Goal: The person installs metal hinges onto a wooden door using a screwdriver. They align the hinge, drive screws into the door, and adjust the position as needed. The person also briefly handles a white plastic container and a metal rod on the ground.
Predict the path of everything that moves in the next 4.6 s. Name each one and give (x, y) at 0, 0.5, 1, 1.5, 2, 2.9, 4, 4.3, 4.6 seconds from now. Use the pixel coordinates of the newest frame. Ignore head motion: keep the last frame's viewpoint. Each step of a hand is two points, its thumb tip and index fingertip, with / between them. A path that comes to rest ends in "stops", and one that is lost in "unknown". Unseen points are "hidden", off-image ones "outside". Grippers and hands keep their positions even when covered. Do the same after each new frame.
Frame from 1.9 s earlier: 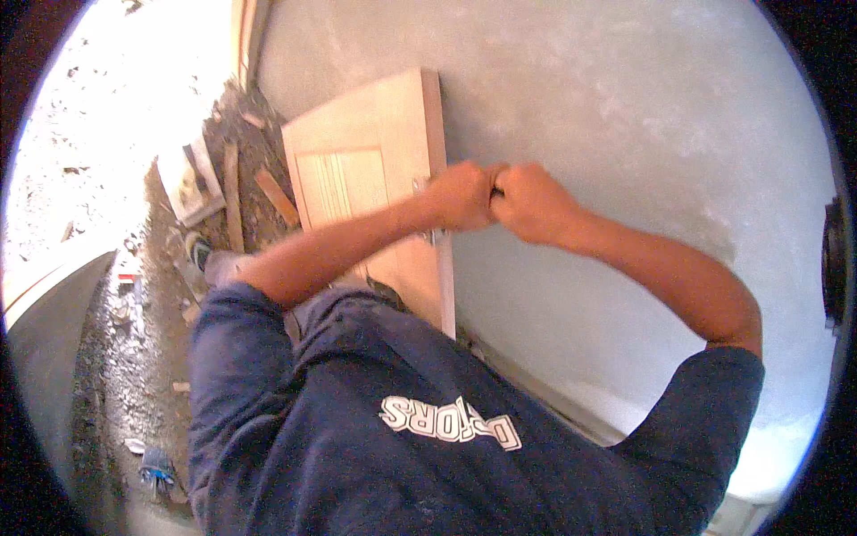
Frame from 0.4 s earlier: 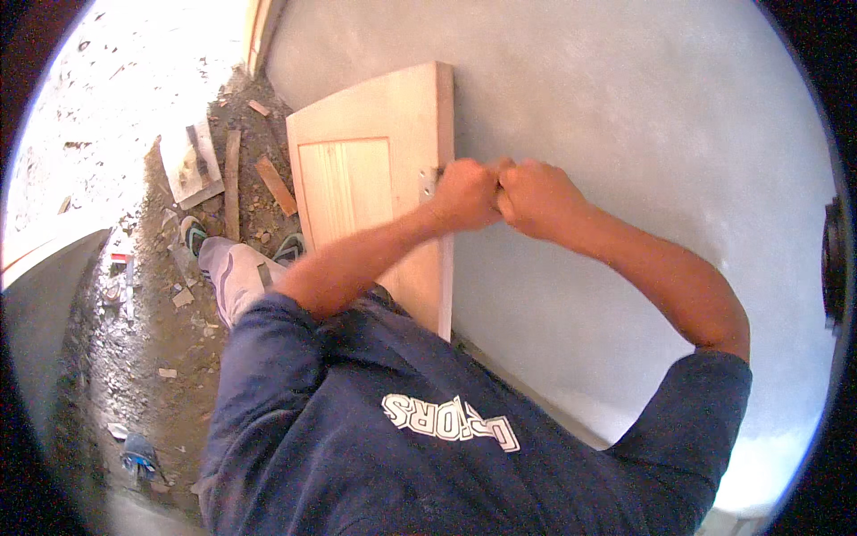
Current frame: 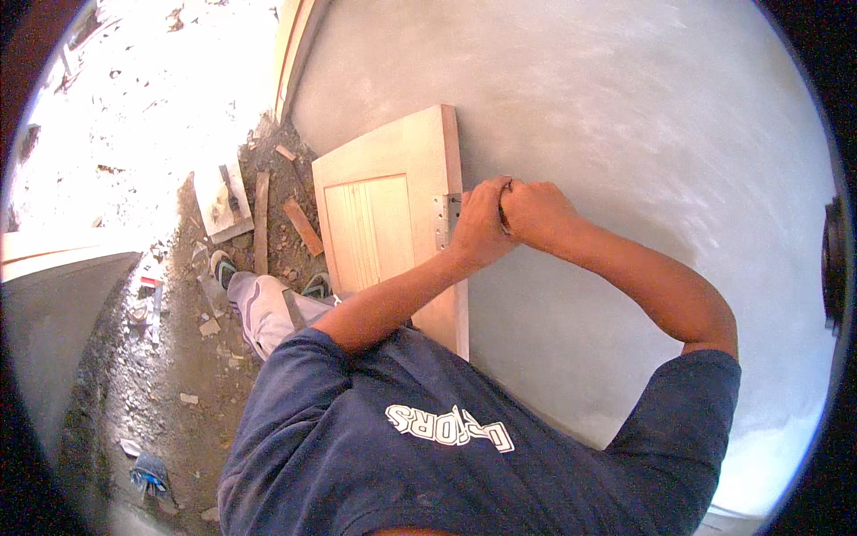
screwdriver with red and brown handle: (503, 210) (496, 198) (478, 212) (484, 261) (464, 268) (473, 282) (487, 284) stops
silver metal hinge: (446, 218) (446, 218) (442, 225) (441, 228) (428, 220) (438, 228) (442, 226) (437, 226) (434, 227)
left hand: (518, 215)/(508, 178) (505, 224)/(499, 180) (418, 198)/(407, 186) (429, 197)/(414, 187) (417, 194)/(402, 188) (420, 209)/(415, 189) (399, 205)/(441, 188) (394, 213)/(433, 187) (393, 221)/(428, 191)
right hand: (506, 217)/(511, 209) (494, 219)/(491, 211) (495, 226)/(474, 214) (484, 276)/(482, 256) (462, 283)/(463, 264) (474, 289)/(473, 275) (480, 291)/(489, 283) (478, 291)/(482, 280) (476, 291)/(484, 278)

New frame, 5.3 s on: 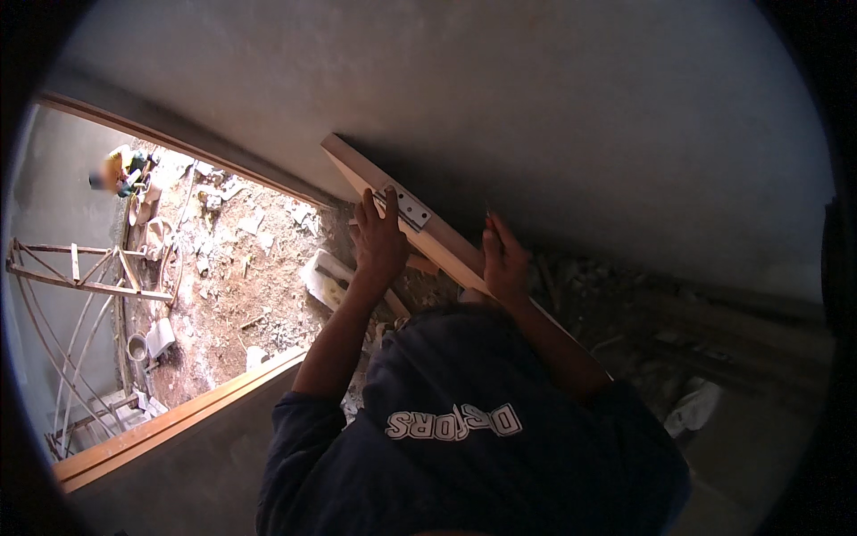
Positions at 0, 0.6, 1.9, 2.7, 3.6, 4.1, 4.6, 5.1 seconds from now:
screwdriver with red and brown handle: (489, 218) (486, 221) (485, 221) (481, 235) (476, 235) (477, 235) (476, 233) (468, 219)
small metal screw: hidden hidden hidden (385, 196) (398, 200) (398, 203) (400, 204) (410, 205)
left hand: (394, 234)/(388, 191) (425, 260)/(423, 225) (390, 267)/(388, 264) (382, 204)/(385, 204) (400, 208)/(397, 204) (398, 208)/(396, 205) (403, 210)/(399, 207) (409, 212)/(404, 208)
right hand: (488, 234)/(489, 216) (484, 234)/(487, 212) (487, 235)/(484, 221) (485, 237)/(482, 232) (478, 241)/(473, 232) (478, 240)/(473, 231) (478, 241)/(473, 230) (469, 224)/(465, 218)

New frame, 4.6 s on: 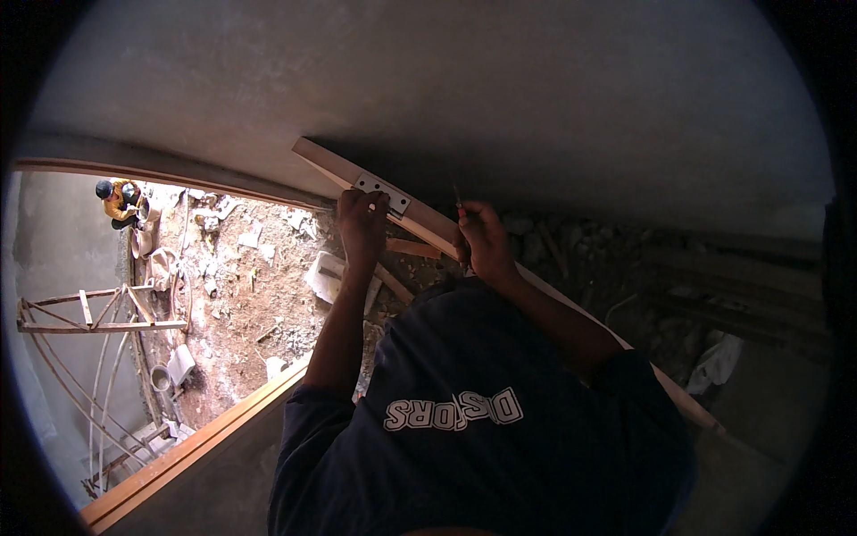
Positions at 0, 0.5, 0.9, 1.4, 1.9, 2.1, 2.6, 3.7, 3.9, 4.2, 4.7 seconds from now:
screwdriver with red and brown handle: (461, 212) (450, 199) (424, 182) (411, 153) (396, 169) (441, 149) (478, 170) (482, 185) stops
left hand: (384, 200)/(380, 198) (391, 201)/(385, 198) (394, 201)/(386, 194) (395, 203)/(389, 195) (397, 203)/(389, 194) (402, 204)/(385, 189) (394, 217)/(375, 199) (388, 202)/(384, 198) stops
right hand: (464, 220)/(458, 209) (451, 204)/(447, 198) (417, 190)/(417, 179) (397, 174)/(402, 168) (388, 178)/(388, 167) (416, 167)/(422, 151) (457, 181)/(468, 170) (463, 194)/(471, 186) stops

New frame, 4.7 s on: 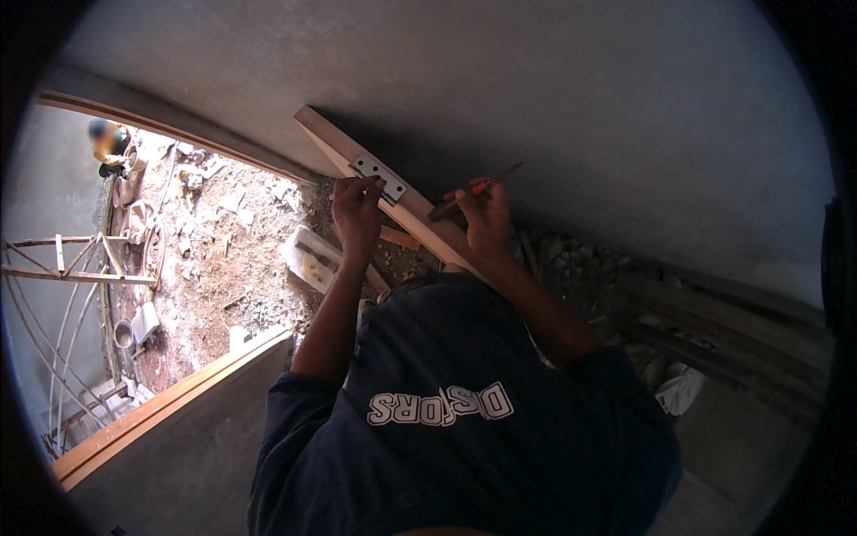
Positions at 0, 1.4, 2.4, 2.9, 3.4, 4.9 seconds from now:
screwdriver with red and brown handle: (479, 188) (485, 195) (484, 192) (484, 192) (467, 165) (389, 154)
right hand: (460, 193)/(468, 186) (466, 199)/(475, 193) (465, 197)/(474, 189) (465, 197)/(474, 187) (446, 173)/(455, 164) (377, 166)/(382, 153)

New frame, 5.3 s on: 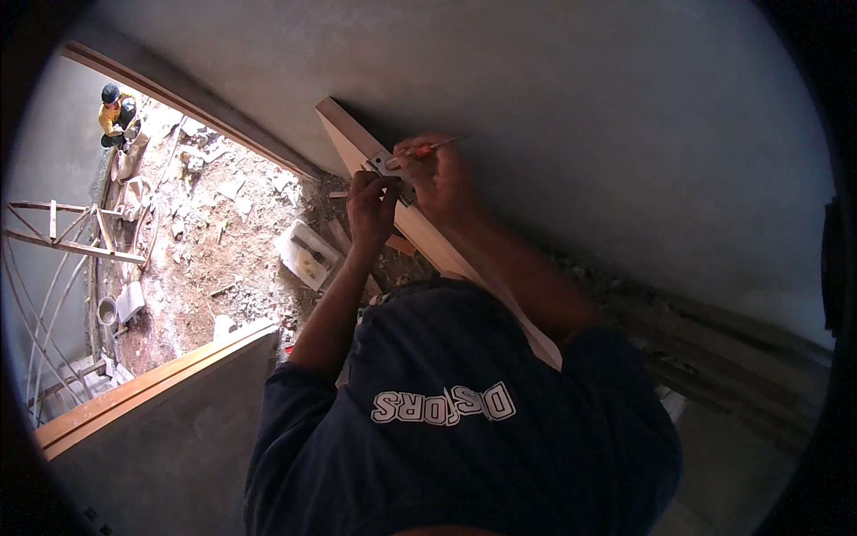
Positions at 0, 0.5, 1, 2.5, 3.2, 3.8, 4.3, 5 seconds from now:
screwdriver with red and brown handle: (420, 151) (422, 160) (475, 156) (479, 171) (477, 173) (478, 173) (460, 153) (455, 149)
left hand: (394, 186)/(393, 180) (394, 186)/(394, 179) (386, 204)/(375, 185) (389, 182)/(386, 179) (398, 186)/(394, 181) (396, 183)/(392, 180) (397, 185)/(390, 181) (402, 187)/(395, 178)
right hand: (398, 164)/(404, 153) (399, 168)/(405, 157) (452, 162)/(464, 150) (458, 177)/(469, 167) (456, 180)/(466, 170) (456, 179)/(466, 168) (437, 163)/(442, 154) (422, 161)/(433, 146)

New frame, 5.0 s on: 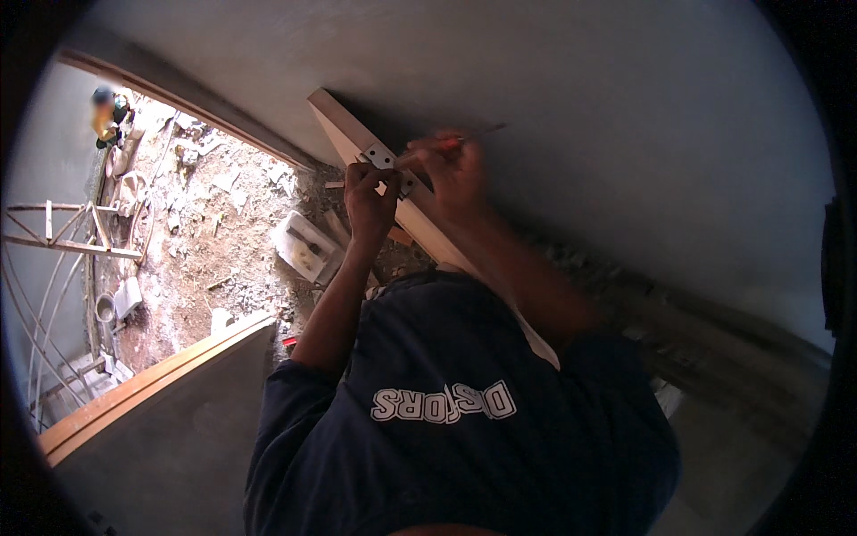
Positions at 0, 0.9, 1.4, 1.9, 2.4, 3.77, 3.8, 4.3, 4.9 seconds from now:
screwdriver with red and brown handle: (450, 142) (458, 170) (441, 180) (437, 168) (434, 161) (425, 160) (427, 159) (414, 161) (428, 158)
small metal screw: (395, 172) (395, 174) (398, 173) (406, 170) stops
left hand: (397, 181)/(389, 172) (393, 180)/(387, 173) (399, 180)/(394, 174) (403, 177)/(398, 171) (411, 178)/(405, 171) (419, 177)/(410, 172) stops
right hand: (417, 155)/(427, 139) (447, 183)/(446, 160) (446, 191)/(436, 177) (452, 176)/(437, 163) (457, 163)/(433, 158) (435, 159)/(440, 149) (435, 158)/(442, 149) (426, 162)/(434, 148) (441, 156)/(440, 149)

